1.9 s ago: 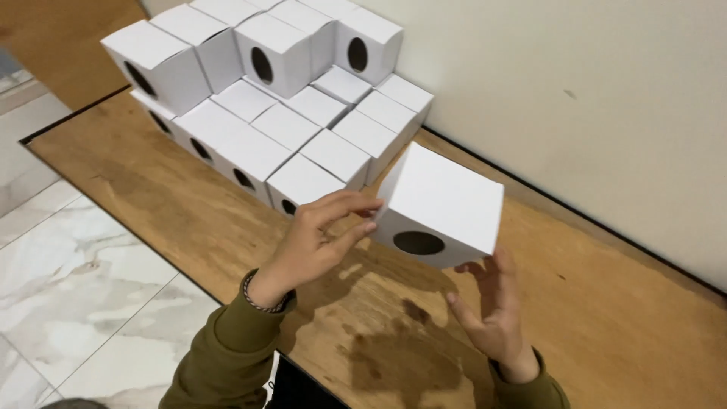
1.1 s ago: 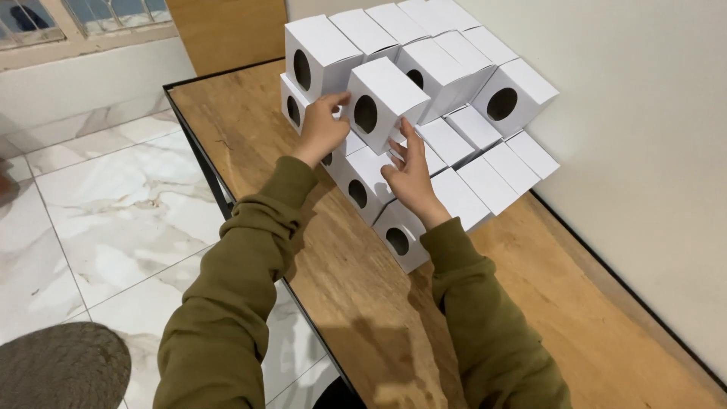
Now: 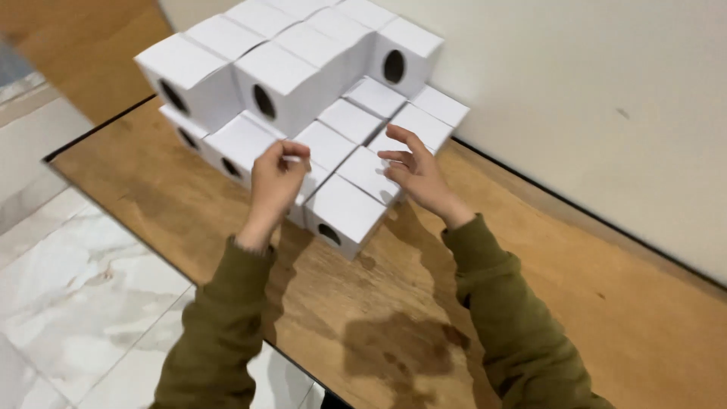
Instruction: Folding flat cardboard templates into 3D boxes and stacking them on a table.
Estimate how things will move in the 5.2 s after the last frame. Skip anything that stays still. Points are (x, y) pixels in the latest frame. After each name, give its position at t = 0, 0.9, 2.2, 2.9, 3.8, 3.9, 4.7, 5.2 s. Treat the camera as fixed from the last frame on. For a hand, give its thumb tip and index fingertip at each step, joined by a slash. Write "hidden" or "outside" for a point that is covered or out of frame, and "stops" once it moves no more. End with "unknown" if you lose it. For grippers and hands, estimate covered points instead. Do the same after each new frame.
white cardboard box template with oval window: hidden outside outside (646, 252) (676, 315) (664, 318) (655, 316) (652, 305)
left hand: (304, 165)/(310, 151) outside (668, 275)/(668, 222) (691, 399)/(680, 245) (660, 355)/(660, 277) (646, 359)/(642, 270) (629, 345)/(649, 286) (625, 303)/(613, 238)
right hand: (395, 176)/(395, 127) outside outside (627, 310)/(647, 247) (687, 363)/outside (684, 363)/outside (656, 328)/outside (686, 344)/outside

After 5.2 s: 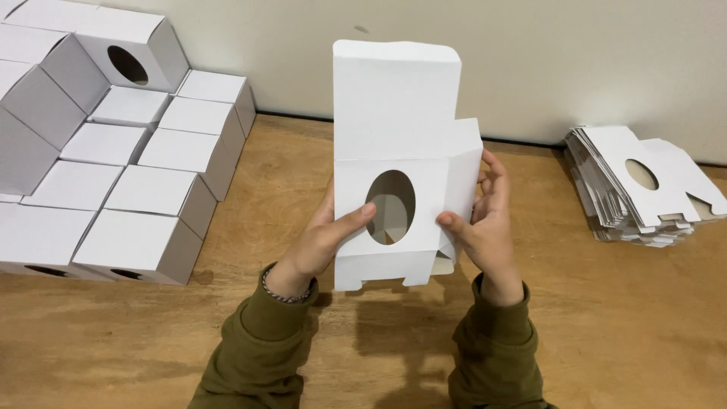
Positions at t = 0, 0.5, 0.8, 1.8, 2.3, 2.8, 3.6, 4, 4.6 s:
white cardboard box template with oval window: (409, 195) (399, 196) (412, 212) (415, 249) (436, 219) (451, 235) (397, 205) (386, 208) (403, 216)
left hand: (372, 208)/(361, 153) (372, 207)/(373, 166) (400, 230)/(366, 150) (376, 253)/(393, 216) (389, 253)/(404, 177) (417, 266)/(425, 197) (380, 210)/(366, 171) (384, 217)/(372, 181) (394, 225)/(387, 194)
right hand: (441, 215)/(486, 150) (429, 216)/(489, 148) (403, 296)/(463, 185) (434, 307)/(459, 187) (433, 277)/(485, 210) (523, 173)/(468, 191) (416, 263)/(427, 241) (442, 237)/(449, 227) (412, 275)/(458, 188)

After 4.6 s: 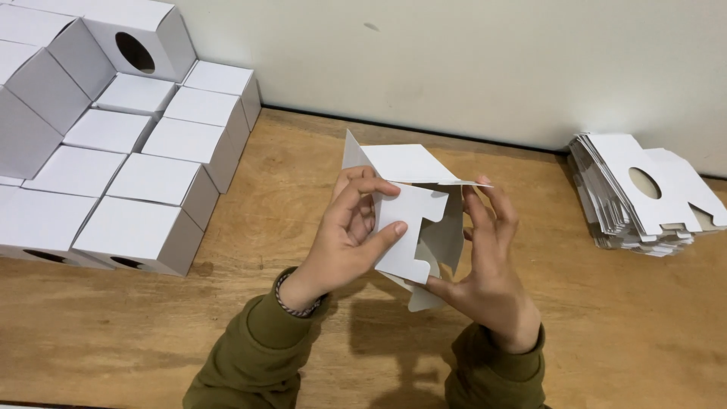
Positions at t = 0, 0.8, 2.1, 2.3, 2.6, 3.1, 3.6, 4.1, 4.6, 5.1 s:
white cardboard box template with oval window: (411, 216) (409, 222) (377, 213) (385, 216) (379, 225) (383, 221) (379, 220) (383, 222) (386, 226) (411, 213)
left hand: (402, 225)/(396, 193) (385, 213)/(382, 164) (337, 227)/(329, 154) (367, 232)/(355, 163) (396, 248)/(406, 182) (393, 244)/(400, 185) (394, 238)/(392, 183) (392, 233)/(386, 180) (392, 236)/(396, 180) (395, 221)/(378, 167)
right hand: (416, 276)/(468, 191) (433, 247)/(446, 201) (442, 209)/(454, 186) (431, 221)/(419, 199) (417, 247)/(425, 261) (418, 228)/(415, 250) (403, 246)/(423, 272) (408, 247)/(425, 269) (458, 217)/(456, 207) (468, 226)/(455, 230)

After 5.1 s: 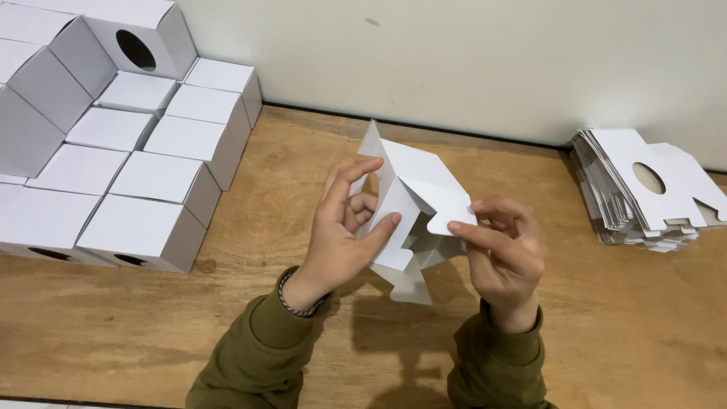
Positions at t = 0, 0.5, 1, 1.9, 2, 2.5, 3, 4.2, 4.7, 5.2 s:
white cardboard box template with oval window: (413, 209) (405, 216) (411, 223) (413, 233) (415, 237) (417, 230) (424, 228) (405, 183) (415, 186) (412, 179)
left hand: (397, 216)/(380, 162) (395, 223)/(393, 183) (397, 226)/(395, 186) (390, 230)/(385, 187) (391, 231)/(389, 189) (402, 236)/(400, 196) (404, 235)/(397, 176) (386, 214)/(387, 183) (395, 222)/(400, 195) (399, 218)/(401, 196)
right hand: (470, 222)/(457, 226) (430, 228)/(441, 214) (440, 228)/(454, 213) (463, 225)/(463, 192) (453, 228)/(449, 199) (445, 231)/(452, 203) (447, 224)/(459, 205) (481, 256)/(476, 250) (459, 262)/(461, 252) (454, 267)/(466, 256)

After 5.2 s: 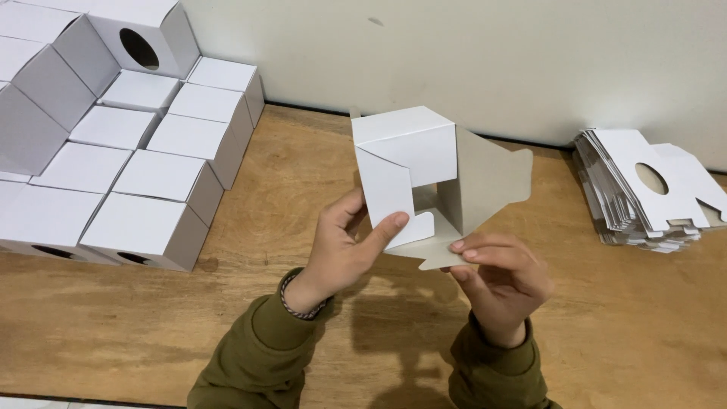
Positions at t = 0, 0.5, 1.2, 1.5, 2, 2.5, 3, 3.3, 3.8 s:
left hand: (402, 217)/(403, 196) (416, 224)/(412, 216) (424, 241)/(423, 222) (422, 247)/(417, 224) (428, 252)/(420, 219) (422, 267)/(418, 206) (414, 261)/(407, 200) (413, 261)/(405, 198) (423, 261)/(413, 198)
right hand: (456, 266)/(468, 256) (464, 230)/(481, 232) (460, 225)/(478, 221) (464, 228)/(482, 220) (457, 229)/(488, 209) (460, 227)/(518, 195) (504, 219)/(559, 199) (493, 217)/(527, 190) (490, 221)/(502, 201)

